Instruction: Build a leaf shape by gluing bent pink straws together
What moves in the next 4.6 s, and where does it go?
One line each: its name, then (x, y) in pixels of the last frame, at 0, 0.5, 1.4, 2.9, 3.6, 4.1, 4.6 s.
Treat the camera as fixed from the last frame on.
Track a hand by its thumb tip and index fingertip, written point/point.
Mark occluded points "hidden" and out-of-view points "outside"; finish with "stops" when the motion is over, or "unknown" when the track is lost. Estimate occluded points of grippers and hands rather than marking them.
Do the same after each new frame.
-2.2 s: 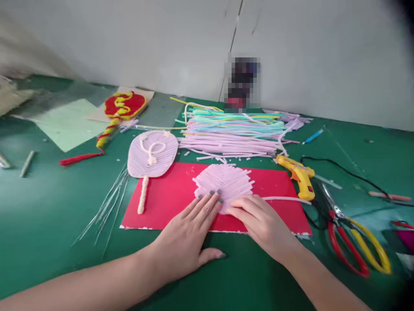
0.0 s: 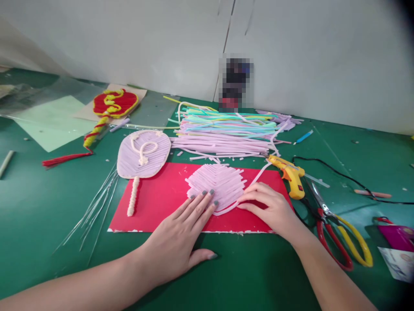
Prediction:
long bent pink straw: (239, 202) (234, 205) (248, 194) (231, 207) (231, 205) (230, 206) (241, 197)
left hand: (216, 257)/(218, 206) (216, 257)/(220, 205) (217, 259)/(217, 207) (214, 257)/(217, 205) (215, 262)/(226, 219) (216, 257)/(220, 207) (215, 255)/(218, 206)
right hand: (242, 203)/(240, 204) (236, 205)/(233, 207) (229, 212)/(219, 215) (235, 204)/(232, 208) (235, 203)/(232, 206) (235, 204)/(232, 206) (246, 195)/(243, 198)

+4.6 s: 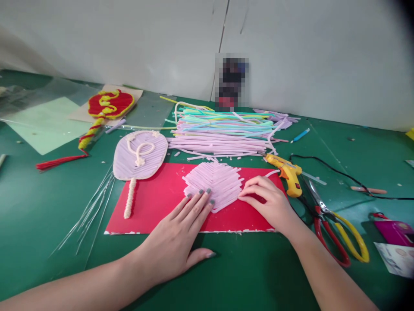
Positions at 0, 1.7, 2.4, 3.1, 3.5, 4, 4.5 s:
long bent pink straw: (239, 197) (242, 206) stops
yellow hot glue gun: (287, 172) (288, 171) (321, 138) (273, 157) (271, 157) (291, 152) (311, 147)
left hand: (213, 256)/(216, 206) (194, 180)/(188, 174) (202, 164)/(205, 161) (242, 161)/(242, 152) (236, 158)/(234, 161) (154, 116)/(155, 122) (184, 149)/(180, 155)
right hand: (244, 195)/(241, 197) (287, 173)/(287, 181) (317, 155)/(303, 157) (281, 166)/(266, 169) (280, 167)/(268, 169) unknown

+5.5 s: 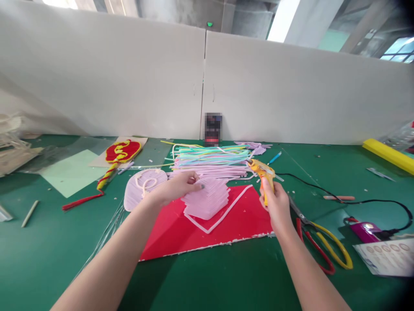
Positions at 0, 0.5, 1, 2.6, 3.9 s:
pink straw leaf shape: (206, 198) (212, 192) (234, 197) (205, 166) (208, 169)
yellow hot glue gun: (263, 172) (256, 178) (263, 176) hidden (250, 185)
left hand: (206, 187)/(197, 185) (208, 179)/(202, 180) (228, 187)/(229, 191) (209, 174)/(207, 169) (212, 178)/(210, 171)
right hand: (265, 179)/(265, 189) (254, 183)/(251, 188) (253, 185)/(253, 181) unknown

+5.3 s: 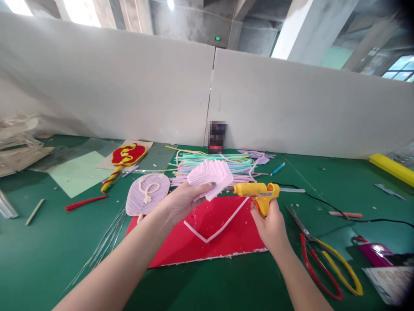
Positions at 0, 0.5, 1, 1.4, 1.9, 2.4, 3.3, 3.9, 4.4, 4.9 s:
pink straw leaf shape: (212, 177) (211, 177) (211, 177) (211, 177) (211, 177) (211, 176) (204, 169) (185, 151) (194, 157) (213, 175)
long bent pink straw: (222, 228) (222, 228) (222, 228) (222, 228) (222, 228) (222, 228) (209, 243) (224, 220) (239, 187) (239, 185)
yellow hot glue gun: (259, 192) (262, 191) (265, 190) (266, 189) (267, 188) (266, 189) (251, 195) stops
left hand: (214, 185)/(212, 178) (213, 185)/(212, 174) (214, 185)/(210, 170) (214, 186)/(211, 171) (214, 187)/(213, 176) (214, 186)/(212, 175) (207, 178)/(204, 175) (187, 162)/(187, 159) (197, 169)/(196, 160) (217, 186)/(216, 175)
right hand: (252, 204)/(258, 193) (254, 203)/(261, 192) (256, 202)/(263, 192) (258, 201)/(264, 192) (258, 201)/(264, 193) (255, 200)/(263, 194) (210, 251)/(206, 239) (249, 237)/(244, 234) (244, 194)/(245, 182) (237, 199)/(237, 199)

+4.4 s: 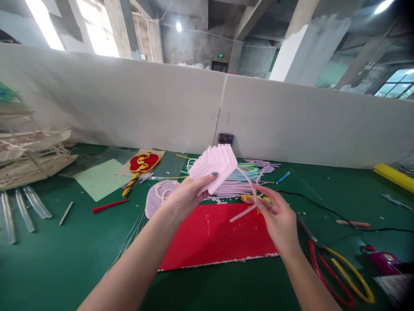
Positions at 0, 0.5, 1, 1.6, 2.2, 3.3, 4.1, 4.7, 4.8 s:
pink straw leaf shape: (214, 166) (229, 181) (230, 188) (230, 189) (230, 191) (231, 193) (232, 195) stops
left hand: (218, 175)/(215, 168) (233, 191)/(230, 181) (233, 202)/(233, 186) (234, 204)/(231, 191) (232, 206)/(231, 194) (230, 209)/(232, 197) (230, 211)/(232, 199) stops
right hand: (257, 198)/(257, 188) (249, 204)/(248, 204) (248, 207)/(248, 209) (247, 208)/(247, 208) (247, 210)/(247, 211) (248, 209)/(248, 209) (247, 209)/(247, 211) stops

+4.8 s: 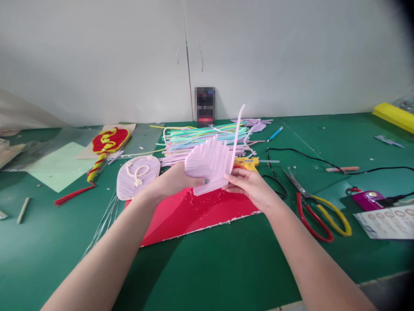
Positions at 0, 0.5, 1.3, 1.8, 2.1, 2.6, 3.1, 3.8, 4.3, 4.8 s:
long bent pink straw: (232, 161) (241, 155) (236, 159) (235, 160) (235, 160) (236, 160) (235, 160) (234, 161) stops
left hand: (208, 182)/(212, 167) (204, 165)/(206, 161) (187, 182)/(190, 192) (190, 184)/(190, 189) (189, 183)/(189, 191) (189, 184)/(189, 191) (190, 187)/(188, 191) (186, 183)/(187, 198) (187, 185)/(186, 200) (187, 186)/(188, 195)
right hand: (226, 176)/(225, 176) (228, 173)/(227, 172) (219, 177)/(221, 177) (218, 178)/(220, 176) stops

